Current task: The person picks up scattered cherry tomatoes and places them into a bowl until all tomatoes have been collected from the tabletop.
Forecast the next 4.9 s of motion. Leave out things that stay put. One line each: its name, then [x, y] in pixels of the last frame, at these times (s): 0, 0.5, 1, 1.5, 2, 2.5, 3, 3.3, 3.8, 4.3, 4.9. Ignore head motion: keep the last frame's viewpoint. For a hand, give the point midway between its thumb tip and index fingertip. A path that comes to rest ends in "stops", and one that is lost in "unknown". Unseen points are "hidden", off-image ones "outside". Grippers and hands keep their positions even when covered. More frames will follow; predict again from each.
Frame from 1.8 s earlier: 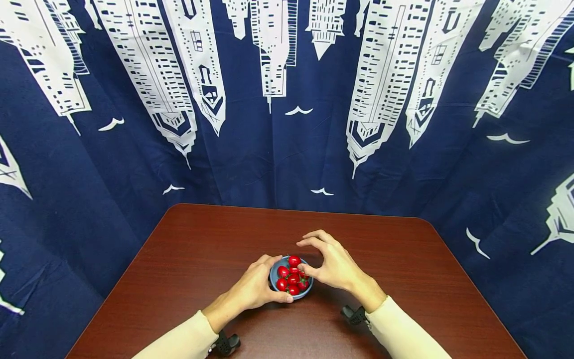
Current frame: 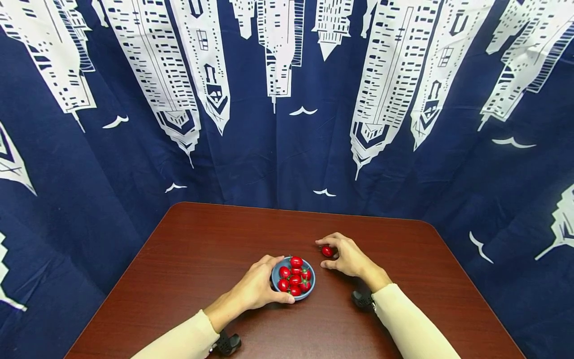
red cherry tomato: [326, 251] [324, 254] [325, 256] [323, 258] [316, 258] [304, 261] [298, 264] [295, 267] [282, 274] stops
right hand: [325, 253] [326, 256] [328, 258] [325, 260] [317, 259] [304, 263] [299, 266] [297, 268] [293, 266] [295, 266] [301, 265]

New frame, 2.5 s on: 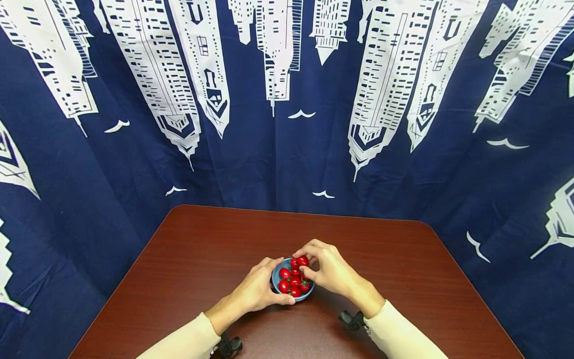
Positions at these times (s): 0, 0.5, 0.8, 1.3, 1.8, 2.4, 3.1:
red cherry tomato: [303, 262] [298, 265] [295, 267] [282, 275] stops
right hand: [304, 263] [299, 267] [297, 269] [293, 267] [295, 267] [301, 265] [314, 263]

